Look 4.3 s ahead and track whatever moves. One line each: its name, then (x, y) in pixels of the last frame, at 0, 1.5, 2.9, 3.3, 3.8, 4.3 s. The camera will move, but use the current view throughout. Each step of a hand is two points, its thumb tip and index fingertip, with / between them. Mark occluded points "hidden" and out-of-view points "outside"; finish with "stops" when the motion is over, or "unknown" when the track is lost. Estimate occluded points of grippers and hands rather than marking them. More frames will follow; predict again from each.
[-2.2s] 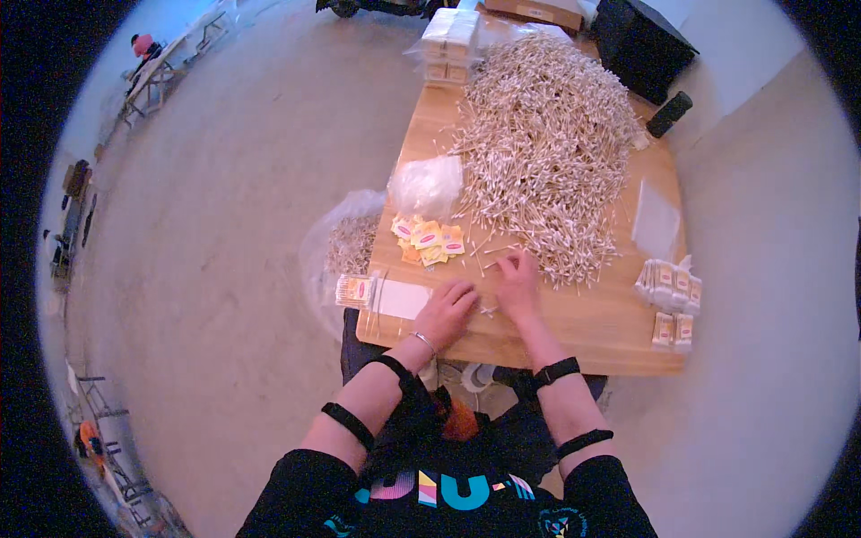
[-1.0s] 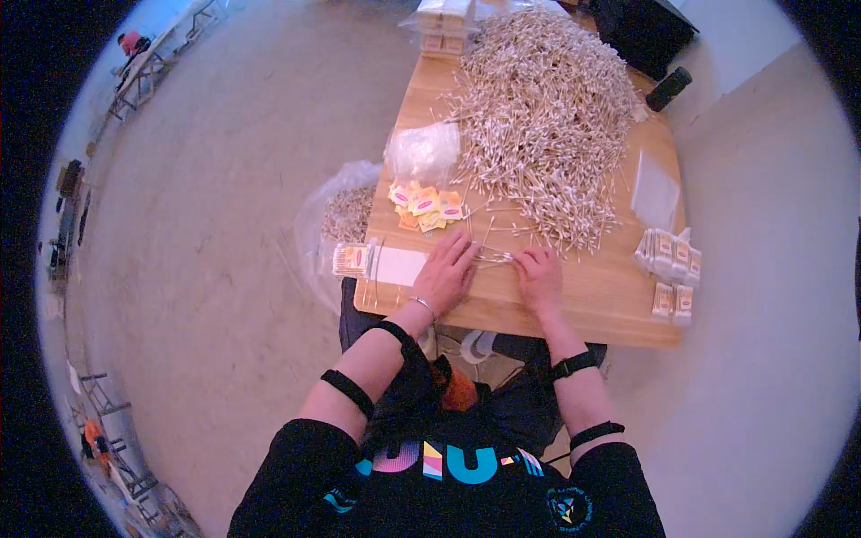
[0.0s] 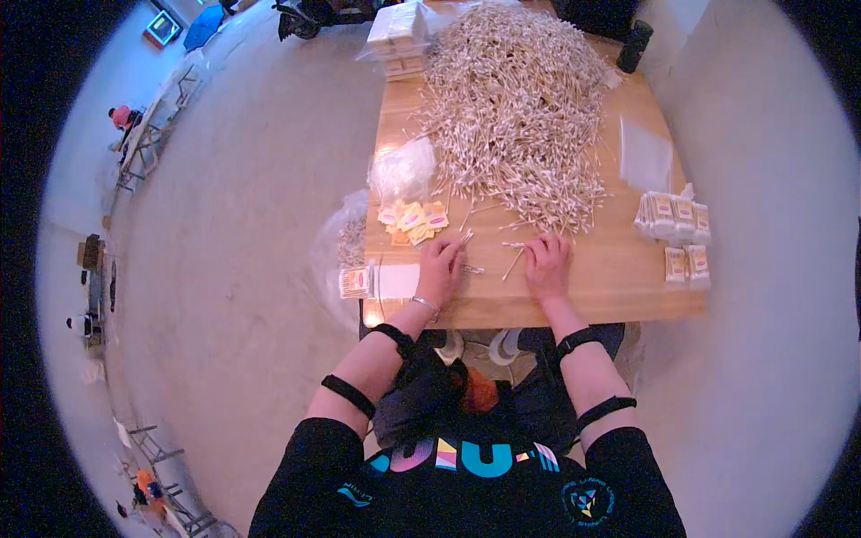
bunch of cotton swabs: (471, 269) (490, 266) (481, 270) (470, 268) (466, 285) (464, 271)
left hand: (466, 258)/(462, 243) (484, 278)/(480, 252) (481, 277)/(476, 249) (457, 260)/(451, 235) (444, 250)/(445, 234) (444, 248)/(446, 233)
right hand: (529, 249)/(532, 245) (520, 239)/(523, 232) (483, 254)/(492, 228) (471, 286)/(477, 249) (460, 321)/(475, 275) (463, 302)/(472, 255)

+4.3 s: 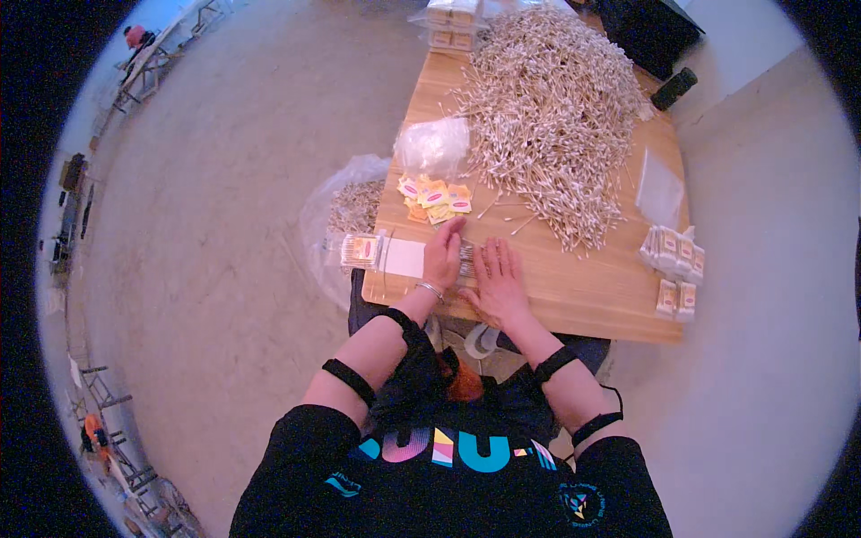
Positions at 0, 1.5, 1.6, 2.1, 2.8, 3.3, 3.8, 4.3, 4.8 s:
right hand: (464, 291)/(482, 246) (485, 257)/(504, 229) (483, 258)/(504, 229) (459, 298)/(473, 254) (496, 254)/(493, 237) (489, 262)/(484, 244) (486, 263)/(481, 245) (495, 262)/(503, 237) (465, 293)/(487, 252)

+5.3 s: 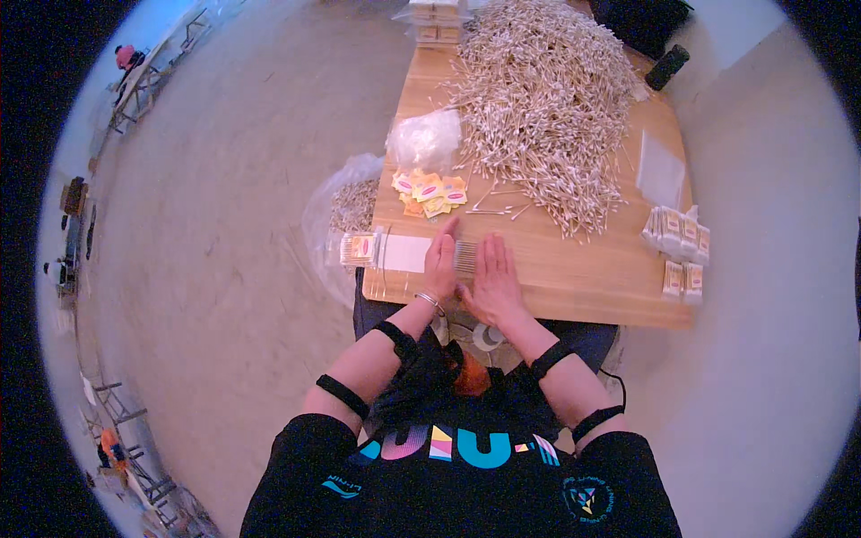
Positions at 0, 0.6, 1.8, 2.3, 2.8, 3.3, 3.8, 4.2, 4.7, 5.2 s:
left hand: (447, 233)/(454, 220) (452, 232)/(457, 219) (472, 297)/(469, 264) (475, 295)/(469, 260) (478, 294)/(469, 260) (479, 290)/(468, 253) (478, 285)/(468, 251) (473, 277)/(466, 248) (460, 273)/(458, 241) (451, 255)/(447, 236)

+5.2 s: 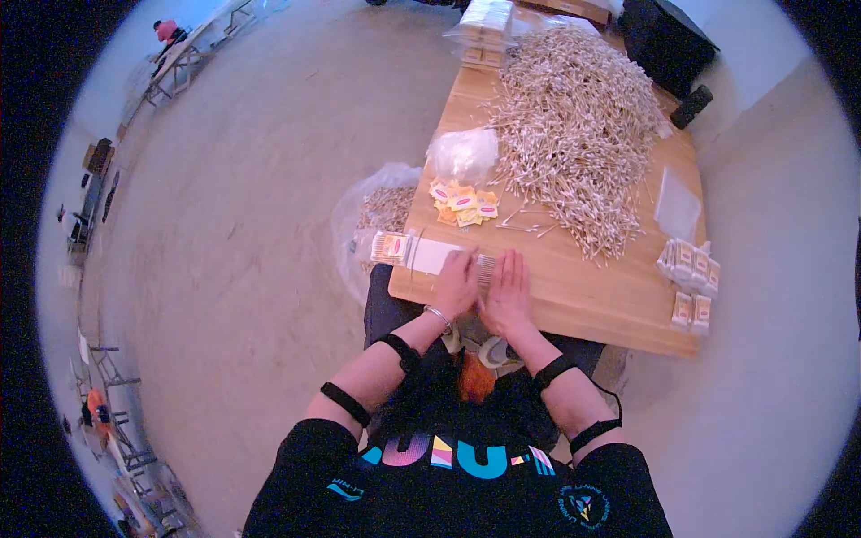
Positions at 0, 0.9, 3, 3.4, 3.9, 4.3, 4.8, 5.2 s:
bunch of cotton swabs: (486, 270) (433, 259) hidden hidden hidden hidden hidden hidden
left hand: (474, 265)/(473, 248) (424, 238)/(428, 227) (393, 234)/(403, 230) (418, 251)/(409, 227) (488, 284)/(496, 263) (495, 276)/(501, 250) stops
right hand: (477, 291)/(502, 256) (427, 281)/(448, 247) (390, 252)/(409, 223) (505, 240)/(520, 213) (519, 274)/(526, 256) (522, 275)/(532, 253) (509, 277)/(505, 257) (518, 231)/(513, 214)

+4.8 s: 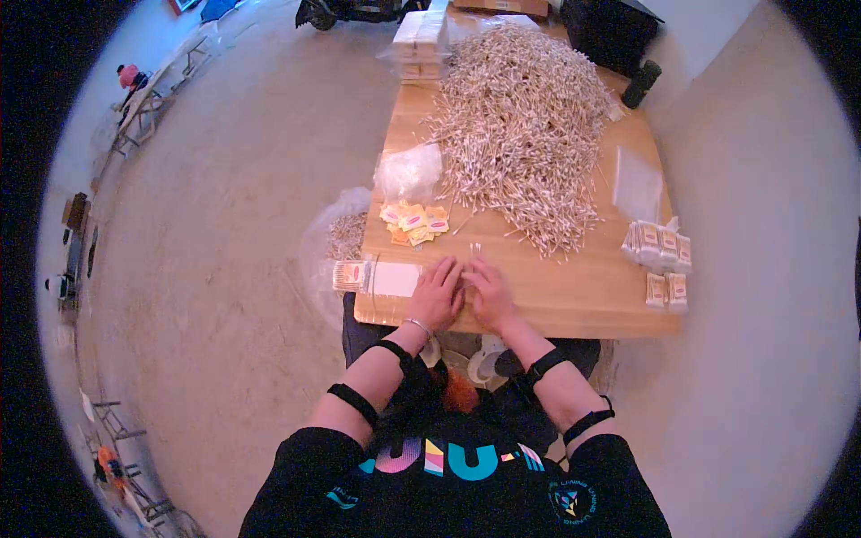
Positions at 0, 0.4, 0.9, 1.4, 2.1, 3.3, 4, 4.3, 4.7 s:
bunch of cotton swabs: hidden (478, 274) (484, 280) (475, 292) (476, 291) (477, 293) (478, 285) stops
left hand: (460, 290)/(460, 262) (464, 291)/(463, 266) (466, 289)/(464, 275) (465, 294)/(462, 282) (468, 294)/(465, 282) (469, 295)/(465, 282) (470, 293)/(465, 270) (470, 294)/(464, 272) (470, 294)/(459, 259)
right hand: (475, 285)/(468, 266) (479, 239)/(472, 222) (514, 266)/(512, 253) (505, 269)/(502, 263) (530, 254)/(540, 249) (523, 254)/(528, 248) (490, 252)/(487, 247) (499, 244)/(497, 240) (486, 265)/(482, 260)

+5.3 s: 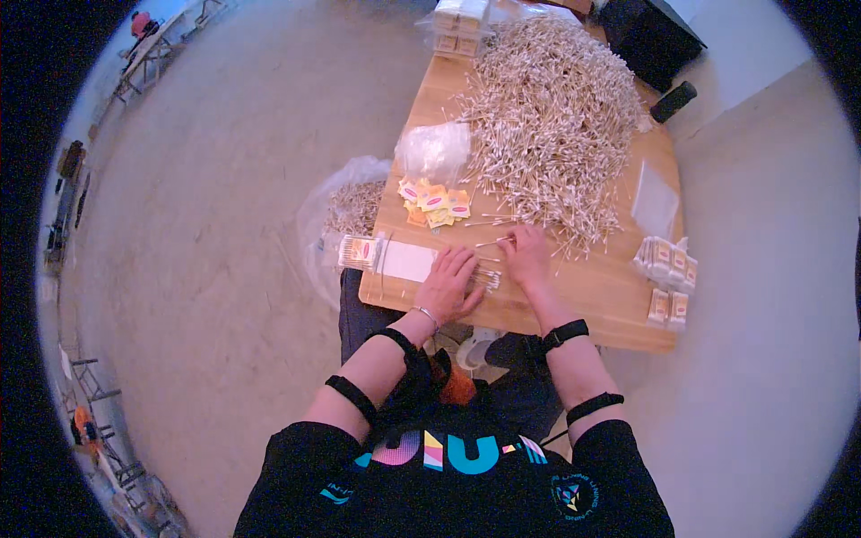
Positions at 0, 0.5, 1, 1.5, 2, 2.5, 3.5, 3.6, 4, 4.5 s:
bunch of cotton swabs: (488, 278) (486, 272) (472, 272) (467, 277) (469, 266) (475, 262) (465, 260) (464, 262) (477, 266) (467, 264)
left hand: (481, 288)/(475, 257) (479, 286)/(475, 253) (466, 279)/(469, 251) (457, 275)/(462, 243) (454, 268)/(459, 243) (455, 265)/(460, 242) (452, 264)/(456, 242) (449, 260)/(451, 239) (453, 250)/(451, 230) (446, 242)/(447, 226)
right hand: (502, 242)/(507, 236) (499, 255)/(497, 250) (477, 278)/(486, 248) (457, 315)/(470, 272) (464, 292)/(481, 252) (478, 280)/(498, 243) (462, 292)/(480, 250) (466, 286)/(479, 250) (499, 260)/(503, 241) (482, 256)/(483, 238)

